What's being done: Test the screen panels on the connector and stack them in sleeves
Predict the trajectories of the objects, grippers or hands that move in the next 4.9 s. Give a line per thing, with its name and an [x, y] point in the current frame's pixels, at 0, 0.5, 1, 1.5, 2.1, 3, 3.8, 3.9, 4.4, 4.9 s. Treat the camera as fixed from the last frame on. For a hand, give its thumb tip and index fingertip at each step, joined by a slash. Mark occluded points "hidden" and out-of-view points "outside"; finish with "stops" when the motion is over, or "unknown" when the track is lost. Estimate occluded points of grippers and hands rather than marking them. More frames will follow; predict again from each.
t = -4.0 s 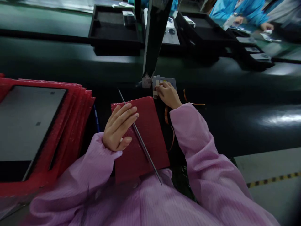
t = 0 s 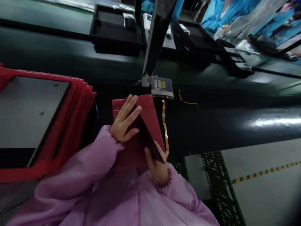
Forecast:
screen panel with silver back: [145, 133] [142, 125] [136, 128] [137, 129] [140, 129] hidden [12, 118] stops
red bubble-wrap sleeve: [136, 138] [136, 138] [136, 138] [136, 138] [138, 134] hidden [17, 123] stops
left hand: [138, 130]/[141, 106] [121, 109]/[123, 98] [110, 100]/[108, 92] [109, 131]/[105, 122] [126, 130]/[122, 119] unknown
right hand: [146, 148]/[144, 137] [155, 148]/[152, 137] [135, 161]/[136, 139] [158, 131]/[158, 123] [155, 130]/[156, 126] [157, 132]/[155, 127] stops

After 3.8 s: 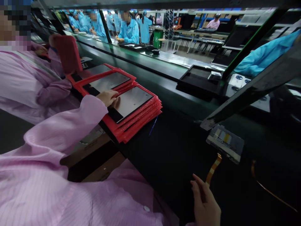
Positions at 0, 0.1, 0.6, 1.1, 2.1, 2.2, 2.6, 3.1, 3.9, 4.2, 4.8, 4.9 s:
screen panel with silver back: [107, 82] [107, 82] [107, 82] [106, 82] [162, 137] [191, 165] [171, 170] [177, 173] [165, 166] [170, 161] [172, 156] [172, 156]
red bubble-wrap sleeve: [107, 84] [107, 84] [107, 84] [106, 85] [172, 123] [199, 177] [176, 179] [180, 179] [166, 163] [169, 158] [171, 154] [171, 154]
left hand: [120, 96]/[119, 93] [114, 98]/[115, 95] [101, 98]/[96, 93] [98, 93]/[95, 91] [146, 111]/[152, 110] [162, 152]/[166, 149] outside [159, 160]/[159, 147] [152, 157]/[148, 149] [152, 167]/[149, 147] [150, 158]/[151, 148] [149, 151]/[149, 143]
right hand: [193, 182]/[193, 176] [193, 182]/[193, 176] [193, 181]/[193, 176] [193, 182]/[193, 176] [185, 191]/[172, 163] [214, 199]/[176, 166] [197, 185]/[183, 175] [202, 185]/[200, 185] [200, 154]/[202, 147] [207, 155]/[211, 144] [216, 205]/[220, 197] [216, 203]/[220, 195]

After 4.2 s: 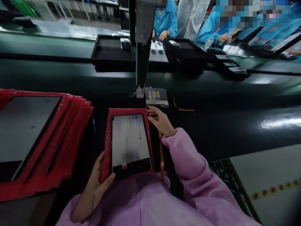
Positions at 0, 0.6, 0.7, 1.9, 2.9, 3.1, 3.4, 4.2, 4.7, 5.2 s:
blue pen: [94, 123] [94, 123] [94, 123] [151, 191] [136, 166] [138, 161] [137, 161] [137, 165] [148, 179] [147, 182]
left hand: [114, 169]/[104, 152] [107, 164]/[104, 153] [102, 159]/[100, 150] [144, 191]/[150, 186] [100, 172]/[104, 176] [103, 166]/[106, 173] [98, 166]/[105, 173] [104, 180]/[115, 177] [124, 187]/[130, 175] [124, 183]/[125, 162]
right hand: [149, 118]/[147, 108] [168, 143]/[169, 135] [168, 141]/[168, 134] [139, 178]/[127, 170] [129, 155]/[129, 154] [129, 152]/[131, 154] [129, 154]/[134, 163] [132, 163]/[139, 169] [131, 176]/[126, 174] [123, 197]/[113, 165]

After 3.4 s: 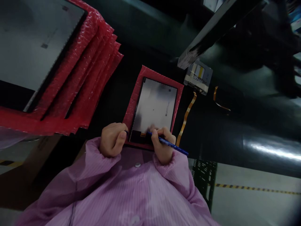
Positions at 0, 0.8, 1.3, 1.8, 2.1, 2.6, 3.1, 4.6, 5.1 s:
long orange ribbon cable: [185, 119] [185, 119] [185, 119] [185, 119] [188, 127] [182, 129] [183, 128] [179, 118] [179, 118]
blue pen: [168, 144] [179, 153] [185, 170] [181, 172] [122, 96] [120, 84] stops
left hand: [125, 131]/[126, 139] [133, 150]/[141, 149] [148, 162]/[155, 153] [148, 157]/[151, 138] [115, 106]/[111, 91] [141, 133]/[138, 115] [143, 147]/[141, 125] [152, 148]/[153, 139] [152, 147]/[154, 139]
right hand: [154, 130]/[157, 140] [165, 144]/[168, 152] [168, 161]/[157, 153] [169, 187]/[147, 140] [177, 151]/[171, 152] [171, 156]/[167, 164] [171, 154]/[172, 167] [161, 136]/[157, 134] [160, 136]/[156, 134]

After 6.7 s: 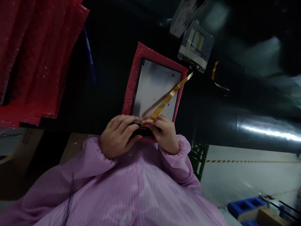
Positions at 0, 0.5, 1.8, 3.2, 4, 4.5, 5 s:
screen panel with silver back: [157, 97] [157, 97] [157, 97] [157, 97] [157, 101] [166, 99] [188, 106]
long orange ribbon cable: [169, 98] [168, 99] [167, 98] [168, 98] [202, 102] stops
left hand: [142, 135]/[139, 127] [141, 135]/[139, 126] [141, 135]/[139, 126] [139, 134]/[145, 128] [139, 131]/[133, 110] [129, 132]/[133, 110] [135, 120]/[140, 104]
right hand: [148, 122]/[142, 125] [147, 123]/[141, 125] [148, 124]/[142, 126] [148, 124]/[142, 126] [140, 137]/[155, 114] [153, 131]/[166, 115] [173, 131]/[186, 116]

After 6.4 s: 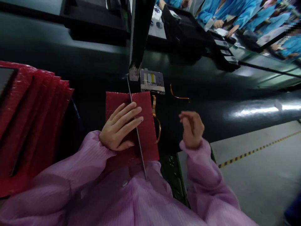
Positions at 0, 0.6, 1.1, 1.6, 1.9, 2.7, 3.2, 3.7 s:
screen panel with silver back: [136, 129] [136, 131] [133, 132] [137, 130] [141, 130] [145, 118] [132, 117] [128, 115]
left hand: [134, 146]/[143, 120] [133, 142]/[140, 120] [133, 141]/[140, 120] [136, 144]/[143, 120] [137, 143]/[143, 119] [98, 103]/[111, 95] [100, 102]/[131, 104] [94, 101]/[125, 98]
right hand: [184, 119]/[180, 113] [149, 84]/[143, 82] [148, 85]/[142, 82] [151, 83]/[144, 79] [152, 75]/[148, 73] [156, 89]/[158, 94] [137, 106]/[143, 87] [151, 96]/[147, 72]

